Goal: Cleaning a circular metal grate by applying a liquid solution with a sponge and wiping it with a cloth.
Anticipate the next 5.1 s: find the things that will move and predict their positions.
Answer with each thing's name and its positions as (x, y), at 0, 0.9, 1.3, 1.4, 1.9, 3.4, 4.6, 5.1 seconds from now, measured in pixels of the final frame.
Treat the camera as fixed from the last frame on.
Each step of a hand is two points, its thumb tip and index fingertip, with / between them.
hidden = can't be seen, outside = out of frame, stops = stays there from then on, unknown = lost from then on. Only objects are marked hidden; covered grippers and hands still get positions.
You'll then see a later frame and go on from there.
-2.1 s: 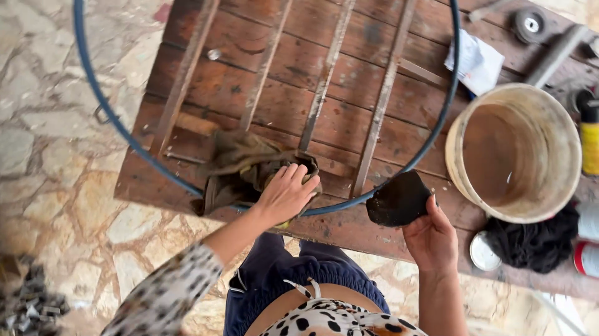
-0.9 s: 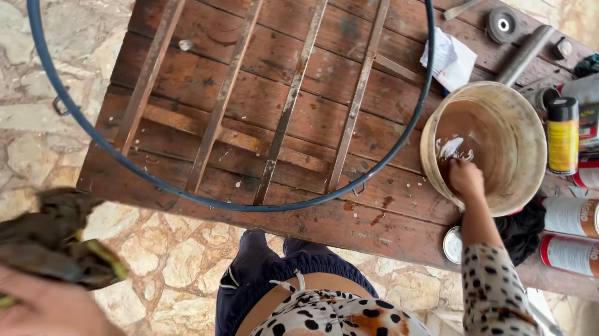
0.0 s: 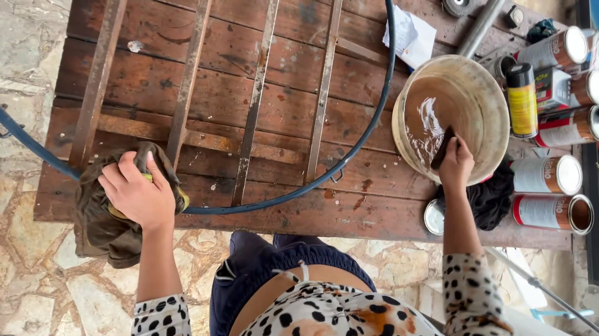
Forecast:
olive-brown cloth: (120, 207) (129, 201) (148, 174) (160, 166) (138, 188) stops
dark abrasive sponge pad: (443, 147) (329, 154) (329, 147) (332, 144) (332, 121) (323, 156) (325, 150) (328, 108)
left hand: (145, 157)/(132, 158) (157, 155)/(143, 155) (161, 151)/(148, 153) (162, 149)/(147, 155) (156, 163)/(145, 168) (161, 158)/(149, 157) stops
right hand: (453, 139)/(452, 132) (270, 165)/(315, 137) (271, 157)/(314, 132) (274, 147)/(316, 123) (281, 136)/(321, 114) (264, 190)/(305, 162) (278, 175)/(316, 148) (285, 141)/(322, 118)

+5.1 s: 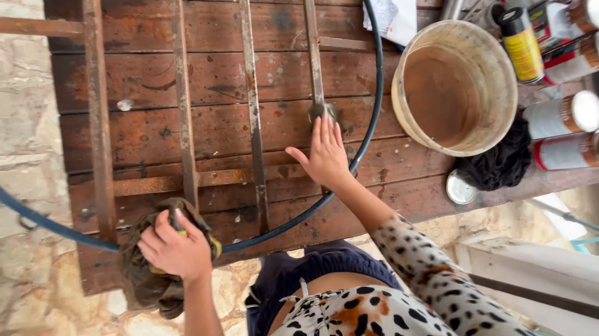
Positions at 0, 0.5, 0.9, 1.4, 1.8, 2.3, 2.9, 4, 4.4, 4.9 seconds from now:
dark abrasive sponge pad: (323, 115) (328, 156) (329, 160) (330, 166) (331, 172) (324, 117) (328, 133) (327, 126) stops
right hand: (288, 159)/(318, 125) (288, 192)/(318, 153) (291, 196)/(318, 157) (289, 203)/(322, 164) (292, 219)/(324, 182) (289, 162)/(319, 130) (291, 173)/(321, 140) (295, 172)/(319, 135) (304, 169)/(322, 124) (295, 165)/(318, 120)

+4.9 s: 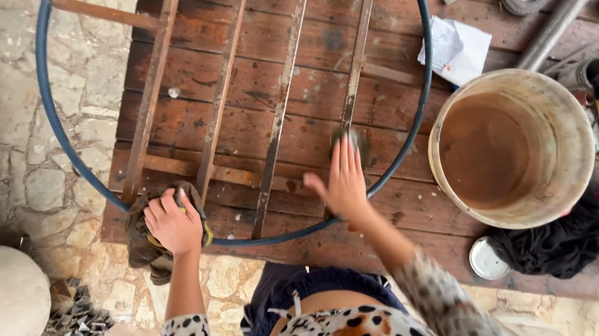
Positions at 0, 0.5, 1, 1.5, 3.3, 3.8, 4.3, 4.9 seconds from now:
dark abrasive sponge pad: (347, 146) (351, 110) (342, 163) (336, 174) (345, 143) (339, 150) (339, 150) (348, 102)
right hand: (302, 176)/(336, 138) (311, 147)/(341, 109) (338, 234)/(328, 182) (351, 228)/(327, 197) (356, 186)/(340, 171) (346, 168)/(335, 142) (348, 193)/(333, 166) (344, 141)/(340, 115)

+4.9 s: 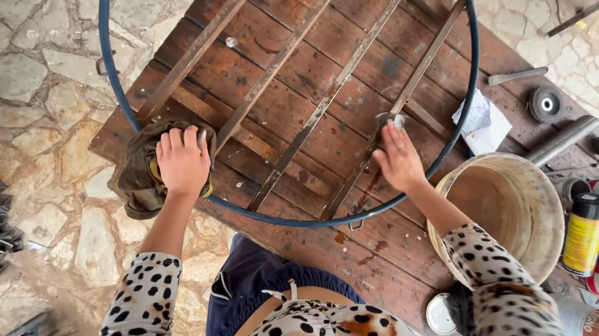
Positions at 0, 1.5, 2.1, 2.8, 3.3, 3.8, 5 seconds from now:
olive-brown cloth: (157, 166) (166, 164) (207, 162) (277, 170) (322, 175) (284, 155) (310, 142)
dark abrasive sponge pad: (390, 125) (351, 192) (364, 176) (394, 183) (443, 262) (455, 247) (494, 257)
left hand: (203, 139)/(193, 134) (201, 141)/(195, 135) (211, 145)/(205, 144) unknown
right hand: (370, 158)/(378, 133) (305, 191)/(346, 182) (318, 163)/(353, 160) (401, 197)/(408, 182) (444, 276)/(450, 258) (463, 267)/(465, 250) (510, 286)/(513, 269)

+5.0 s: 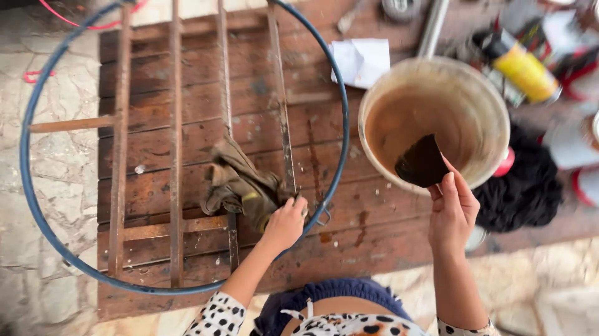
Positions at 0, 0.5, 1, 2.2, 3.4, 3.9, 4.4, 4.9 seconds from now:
olive-brown cloth: (245, 187) (155, 293) (164, 306) (170, 289) (169, 295) (176, 295) (174, 287) (183, 281)
dark abrasive sponge pad: (421, 162) (424, 146) (442, 138) (413, 140) (440, 133) (355, 153) (294, 181) (290, 181)
left hand: (302, 214)/(304, 209) (104, 316)/(92, 305) (133, 304)/(130, 302) (173, 263)/(166, 270) (174, 264)/(167, 268) (178, 262)/(171, 267) (178, 264)/(171, 270) (179, 264)/(174, 273)
right hand: (449, 175)/(442, 159) (414, 158)/(412, 147) (460, 131)/(450, 122) (407, 159)/(420, 152) (444, 148)/(451, 147) (352, 163)/(349, 154) (285, 188)/(303, 169) (285, 185)/(297, 175)

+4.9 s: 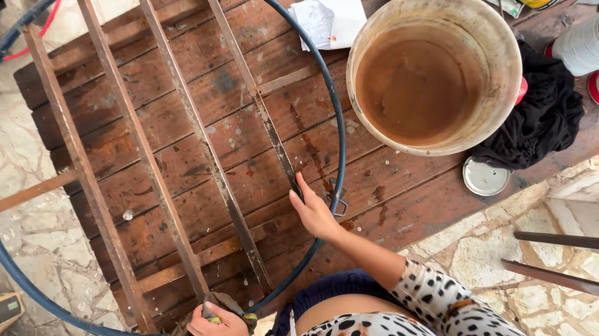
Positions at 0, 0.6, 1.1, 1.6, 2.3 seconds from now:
dark abrasive sponge pad: (295, 185) (298, 182) (310, 181) (306, 179) (302, 173)
right hand: (291, 193)/(300, 173) (292, 190)/(302, 171) (305, 194)/(308, 173) (300, 188)/(306, 172) (296, 178)/(302, 163)

